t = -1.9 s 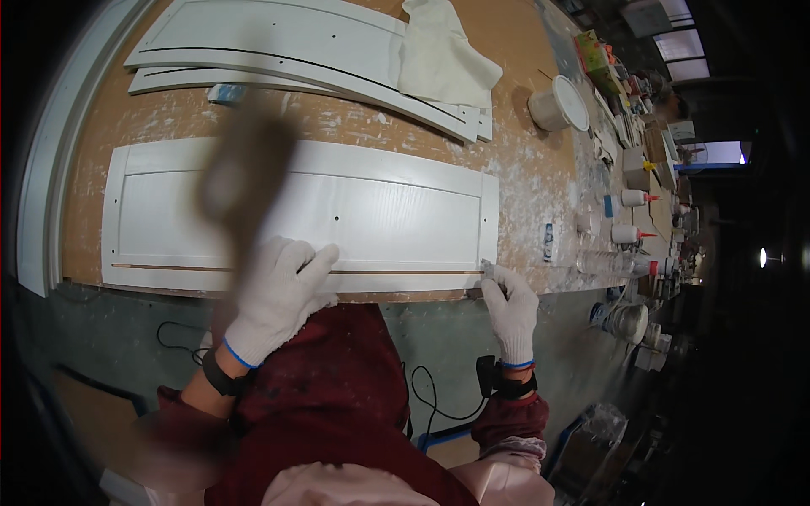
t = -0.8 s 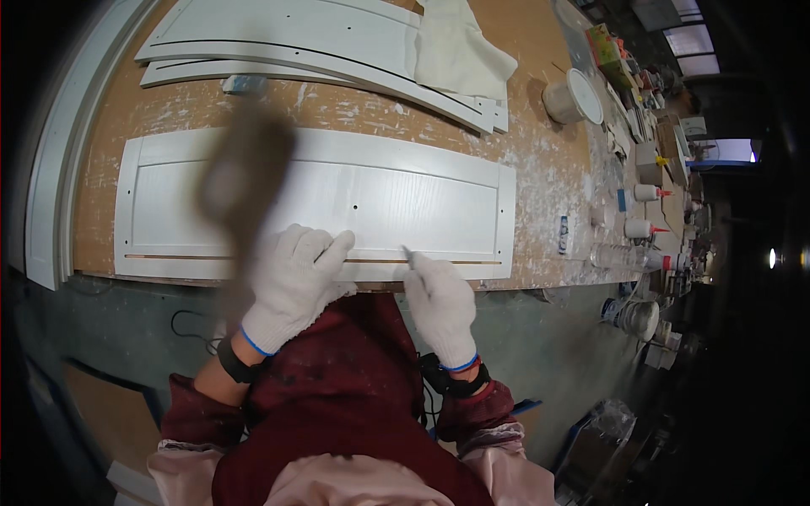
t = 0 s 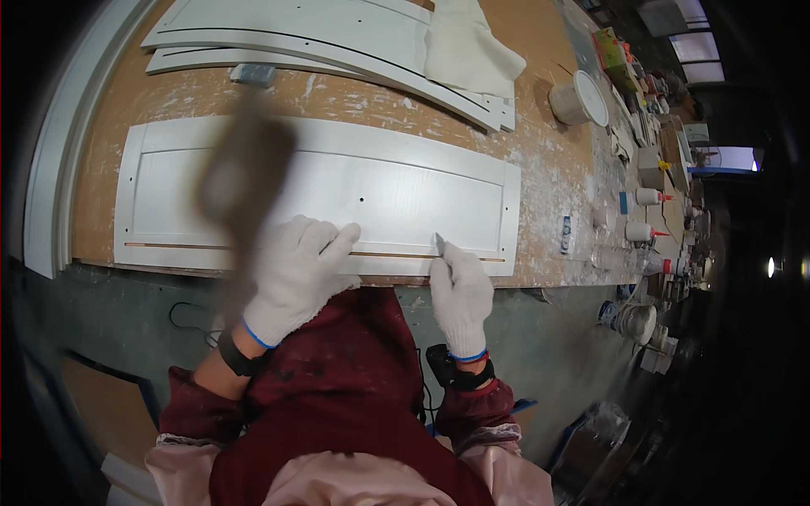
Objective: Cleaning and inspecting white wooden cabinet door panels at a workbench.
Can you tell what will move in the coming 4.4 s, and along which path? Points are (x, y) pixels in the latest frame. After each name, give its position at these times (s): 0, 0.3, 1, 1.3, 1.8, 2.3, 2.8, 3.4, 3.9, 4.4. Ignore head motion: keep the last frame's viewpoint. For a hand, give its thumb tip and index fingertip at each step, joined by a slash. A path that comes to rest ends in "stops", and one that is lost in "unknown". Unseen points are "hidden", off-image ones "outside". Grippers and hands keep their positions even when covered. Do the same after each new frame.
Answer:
white cabinet door panel: (320, 199) (320, 199) (321, 201) (321, 200) (321, 199) (322, 200) (324, 198) (336, 212) (326, 206) (265, 195)
small metal scraper blade: (440, 245) (438, 245) (445, 269) (441, 257) (437, 253) (436, 253) (425, 250) (436, 159) (450, 149) (370, 145)
left hand: (339, 284)/(356, 234) (341, 282)/(356, 235) (342, 285)/(356, 236) (341, 285)/(356, 233) (339, 286)/(355, 234) (341, 284)/(356, 234) (352, 281)/(363, 238) (344, 302)/(364, 261) (306, 291)/(315, 257) (150, 266)/(140, 259)
right hand: (427, 263)/(433, 248) (426, 265)/(432, 249) (433, 282)/(436, 260) (438, 272)/(443, 248) (432, 270)/(441, 247) (433, 268)/(441, 247) (424, 263)/(424, 246) (435, 171)/(437, 150) (446, 164)/(447, 145) (364, 161)/(373, 138)

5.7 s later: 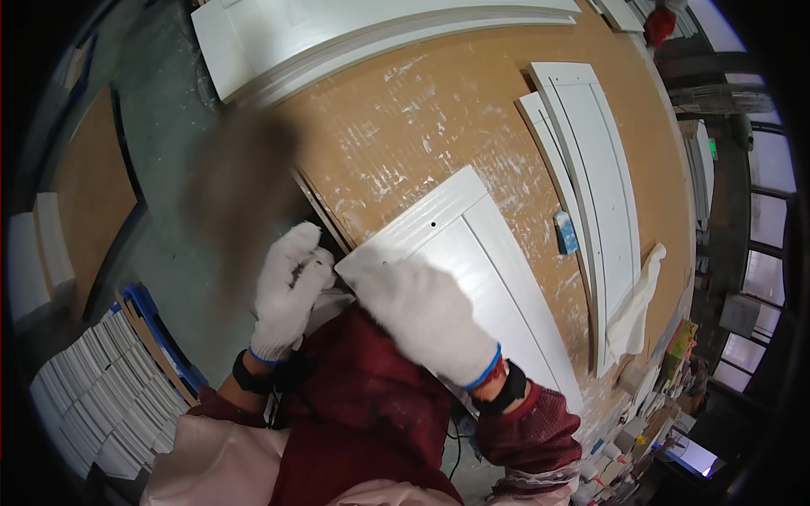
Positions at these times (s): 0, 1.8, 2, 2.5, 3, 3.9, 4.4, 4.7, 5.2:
white cabinet door panel: (506, 342) (504, 363) (497, 356) (499, 357) (495, 354) (486, 356) (503, 361) (487, 349) (480, 343)
small metal scraper blade: hidden (537, 443) (555, 419) (562, 410) (570, 400) (560, 423) (571, 411) (575, 397) (577, 408)
left hand: (318, 268)/(306, 231) (327, 201)/(333, 186) (321, 191)/(327, 184) (331, 196)/(331, 195) (327, 194)/(325, 182) (310, 193)/(310, 173) (321, 205)/(325, 196) (326, 217)/(321, 190) (323, 216)/(313, 188)
right hand: (387, 288)/(377, 269) (530, 443)/(538, 437) (550, 424)/(559, 418) (519, 446)/(523, 439) (564, 409)/(566, 401) (553, 427)/(554, 426) (561, 419)/(563, 414) (568, 402)/(573, 398) (569, 410)/(571, 405)

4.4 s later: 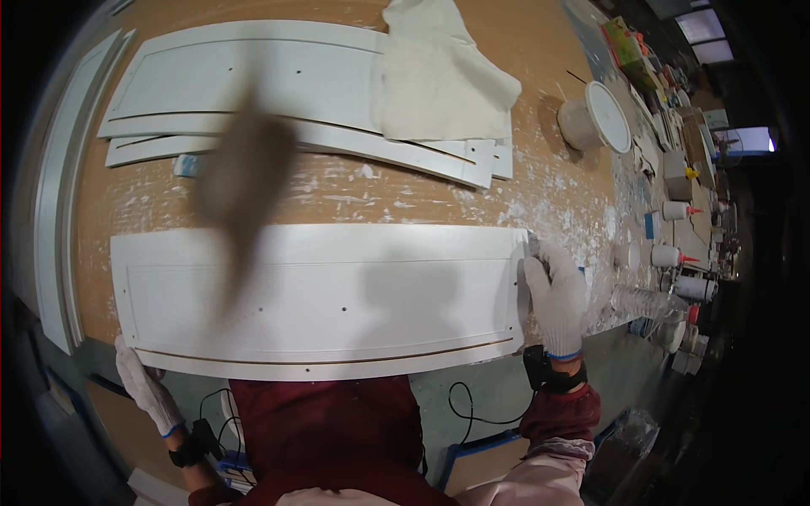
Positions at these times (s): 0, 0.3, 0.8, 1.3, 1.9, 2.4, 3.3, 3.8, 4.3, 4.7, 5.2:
white cabinet door panel: (319, 301) (313, 297) (323, 290) (322, 287) (298, 278) (277, 278) (278, 277) (278, 277) (275, 277) (277, 278) (287, 286)
small metal scraper blade: (532, 244) (517, 224) (545, 229) (526, 229) (434, 216) (145, 241) (142, 193) stops
blue sanding sponge: (187, 166) (187, 166) (187, 166) (187, 166) (187, 166) (187, 166) (187, 166) (187, 166) (218, 153) (230, 166) (392, 191)
left hand: (118, 347)/(129, 332) (124, 349)/(126, 331) (129, 347)/(128, 332) (130, 346)/(128, 329) (138, 348)/(133, 331) (160, 343)/(152, 325) (140, 357)/(142, 336) (182, 387)/(169, 371) (277, 364)/(272, 347) (281, 357)/(282, 341) (292, 372)/(284, 346)
right hand: (528, 264)/(530, 255) (515, 238)/(521, 226) (536, 240)/(538, 230) (519, 240)/(528, 231) (423, 229)/(440, 216) (159, 258)/(167, 250) (145, 205)/(152, 187) (168, 149)/(174, 111) (234, 170)/(229, 130) (244, 190)/(243, 144) (393, 210)/(395, 168)

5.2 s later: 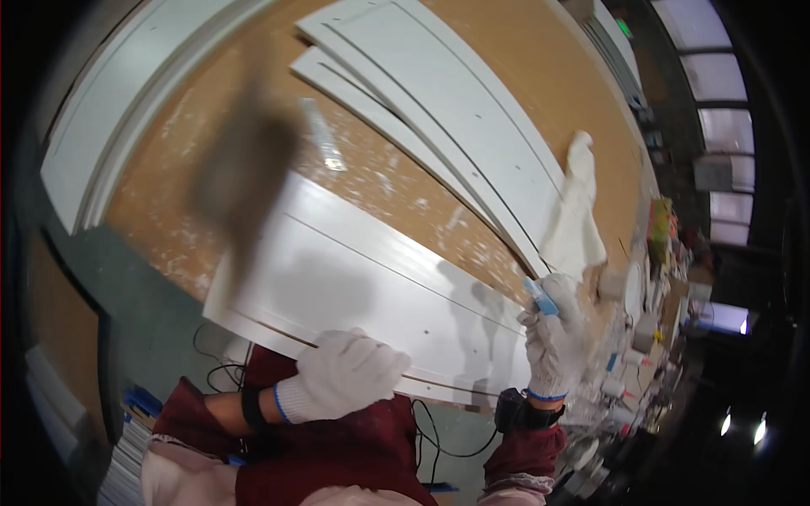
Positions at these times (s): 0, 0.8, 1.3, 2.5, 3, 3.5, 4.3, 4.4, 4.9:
white cabinet door panel: (399, 310) (428, 327) (422, 319) (436, 330) (436, 330) (409, 311) (385, 302) (386, 303) (425, 328)
small metal scraper blade: (321, 134) (321, 134) (321, 134) (321, 134) (321, 134) (321, 134) (303, 125) (307, 138) (409, 205)
blue sanding sponge: (542, 299) (533, 419) (521, 421) (400, 371) (387, 372) (374, 372) (384, 389) (384, 386) (358, 376)
left hand: (381, 384)/(395, 363) (393, 425)/(417, 404) (451, 408)/(483, 379) (423, 378)/(425, 370) (355, 336)/(364, 327) (373, 350)/(385, 336) (373, 372)/(377, 359) (369, 368)/(376, 358) (362, 348)/(379, 339)
right hand: (544, 313)/(542, 282) (544, 423)/(537, 404) (532, 421)/(524, 408) (462, 398)/(499, 385) (479, 402)/(495, 391) (438, 352)/(436, 323) (324, 148)/(333, 151) (307, 147)/(316, 151) (429, 261)/(423, 252)

